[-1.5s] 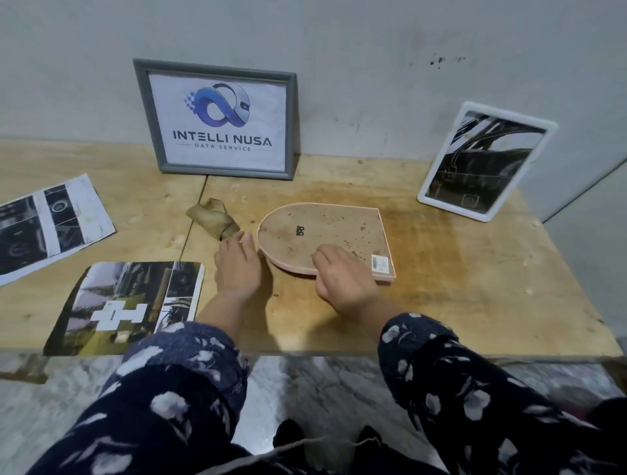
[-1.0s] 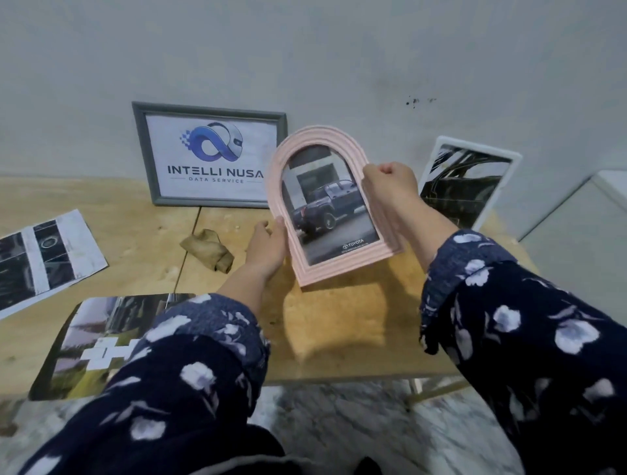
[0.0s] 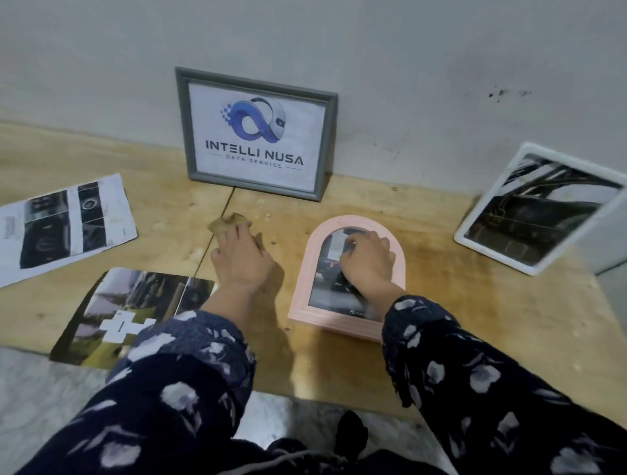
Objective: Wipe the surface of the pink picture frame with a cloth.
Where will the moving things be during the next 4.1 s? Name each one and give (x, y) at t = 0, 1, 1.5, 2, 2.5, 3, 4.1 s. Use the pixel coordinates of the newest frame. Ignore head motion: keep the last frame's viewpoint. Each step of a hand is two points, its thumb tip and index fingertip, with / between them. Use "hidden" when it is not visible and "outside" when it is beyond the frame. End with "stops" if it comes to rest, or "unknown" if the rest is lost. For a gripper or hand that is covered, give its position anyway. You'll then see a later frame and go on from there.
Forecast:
brown cloth: (229, 226) (254, 234) (346, 224) (352, 220) (324, 237) (308, 279) (336, 230)
left hand: (260, 248)/(248, 223) (238, 284)/(204, 245) (312, 298)/(284, 260) (323, 314)/(299, 264) (322, 313)/(298, 262) (324, 314)/(281, 258) (326, 314)/(301, 264)
right hand: (351, 252)/(346, 237) (242, 239)/(244, 232) (349, 216)/(340, 219) (363, 229)/(347, 222) (338, 250)/(319, 227) (321, 286)/(303, 275) (347, 238)/(333, 220)

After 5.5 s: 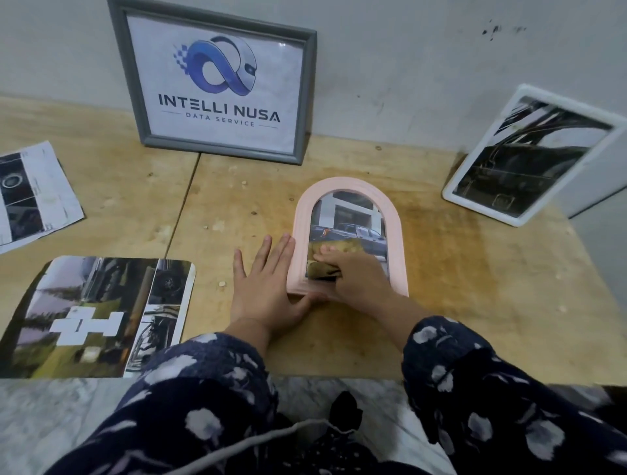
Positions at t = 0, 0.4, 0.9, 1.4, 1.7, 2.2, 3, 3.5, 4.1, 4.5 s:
brown cloth: (329, 258) (345, 223) (351, 226) (369, 240) (365, 218) (368, 271) (380, 184) (373, 201) (395, 291) (380, 305)
right hand: (329, 271)/(315, 248) (362, 228)/(335, 219) (356, 240)/(338, 215) (389, 247)/(361, 238) (379, 222)/(360, 211) (377, 275)/(362, 258) (381, 192)/(372, 176) (383, 201)/(376, 195) (405, 306)/(394, 283) (390, 327)/(384, 302)

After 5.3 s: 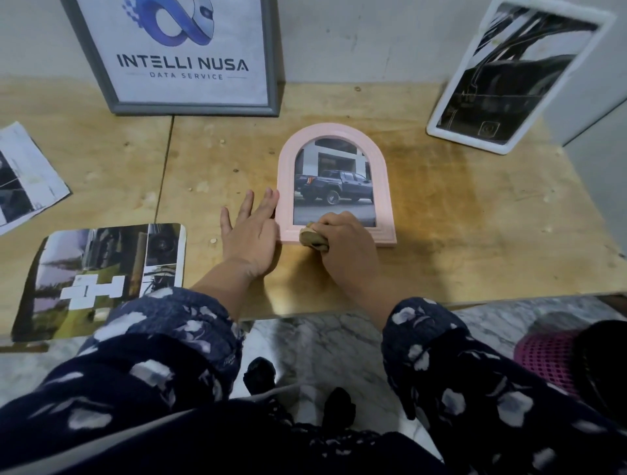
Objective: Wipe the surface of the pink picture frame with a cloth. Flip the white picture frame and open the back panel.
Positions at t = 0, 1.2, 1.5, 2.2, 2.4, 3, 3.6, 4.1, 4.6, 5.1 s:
pink arched picture frame: (334, 185) (331, 193) (326, 192) (30, 164) outside outside (252, 79) (347, 47) (349, 54) (349, 49)
brown cloth: (313, 238) (371, 224) (385, 209) (184, 156) (136, 126) (128, 162) (122, 164) stops
left hand: (265, 218)/(272, 187) (263, 206)/(271, 191) (278, 196)/(265, 194) outside outside outside (179, 100)/(197, 116) (283, 68)/(286, 74) (291, 67)/(285, 69) (373, 49)/(359, 28)
right hand: (331, 240)/(314, 240) (379, 235)/(364, 222) (384, 228)/(369, 216) (168, 157)/(160, 153) (116, 133)/(107, 110) (80, 117)/(89, 134) (320, 93)/(316, 75) (416, 47)/(407, 33) (410, 58)/(404, 42) (452, 85)/(446, 70)

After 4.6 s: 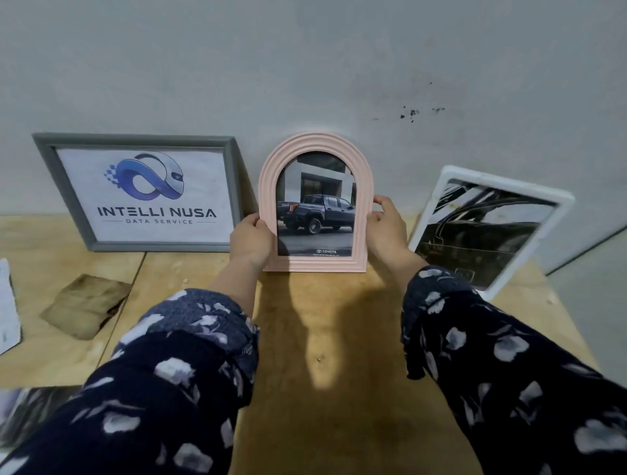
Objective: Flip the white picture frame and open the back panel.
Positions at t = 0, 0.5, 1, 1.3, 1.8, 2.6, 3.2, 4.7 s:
white picture frame: (487, 231) (487, 231) (470, 235) (469, 233) (382, 255) (284, 395) (274, 389) (287, 387)
car interior photo with taped white back: (487, 231) (487, 231) (470, 235) (469, 233) (382, 255) hidden hidden hidden
left hand: (257, 219)/(256, 214) (330, 214)/(319, 191) (409, 249)/(399, 217) (423, 246)/(409, 221) (311, 233)/(283, 214) (197, 349)/(218, 349) (225, 373)/(224, 347) (259, 332)/(228, 333)
right hand: (374, 212)/(370, 194) (412, 252)/(408, 232) (513, 276)/(538, 265) (516, 254)/(514, 254) (435, 243)/(427, 232) (293, 422)/(290, 397) (312, 430)/(337, 363) (321, 447)/(324, 367)

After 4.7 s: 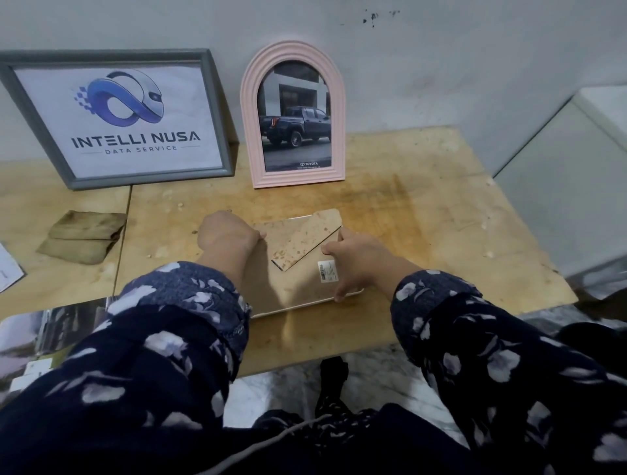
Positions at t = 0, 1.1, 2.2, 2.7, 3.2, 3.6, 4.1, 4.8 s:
brown back panel with stand: (296, 262) (289, 256) (287, 263) (288, 261) (289, 260) (288, 261) (293, 261) (316, 245)
left hand: (263, 230)/(235, 237) (234, 222)/(229, 214) unknown
right hand: (332, 301)/(323, 249) (323, 291)/(326, 241) (293, 301)/(323, 248) (319, 284)/(311, 244) (326, 284)/(306, 241) (318, 284)/(308, 252) (314, 292)/(314, 253) (345, 233)/(318, 214)

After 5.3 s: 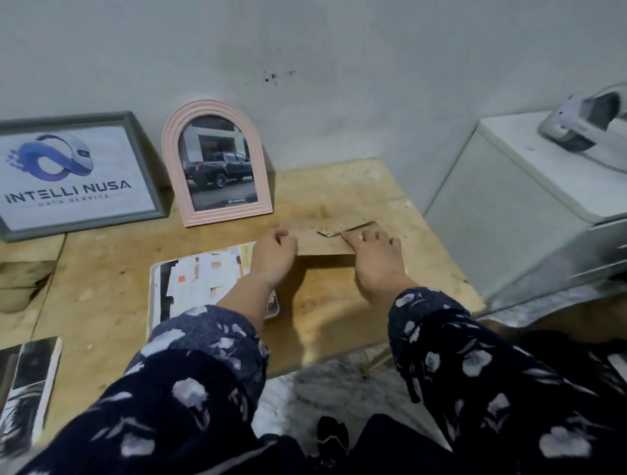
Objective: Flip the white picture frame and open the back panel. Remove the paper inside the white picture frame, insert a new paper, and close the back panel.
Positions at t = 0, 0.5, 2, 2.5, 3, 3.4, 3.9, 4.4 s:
white picture frame: (211, 289) (211, 289) (225, 294) (233, 279) stops
brown back panel with stand: (328, 238) (343, 249) (349, 249) stops
car interior photo with taped white back: (209, 283) (209, 283) (196, 277) (89, 285) outside outside outside outside
landscape photo with white stickers: (25, 392) (25, 392) (25, 392) (25, 392) (25, 392) (25, 392) (25, 392) outside
left hand: (292, 236)/(288, 232) (314, 267)/(308, 259) (171, 286)/(140, 266) (37, 298)/(33, 290) outside outside outside outside
right hand: (370, 254)/(346, 226) (368, 277)/(359, 248) (233, 258)/(235, 236) (147, 257)/(146, 233) outside outside outside outside

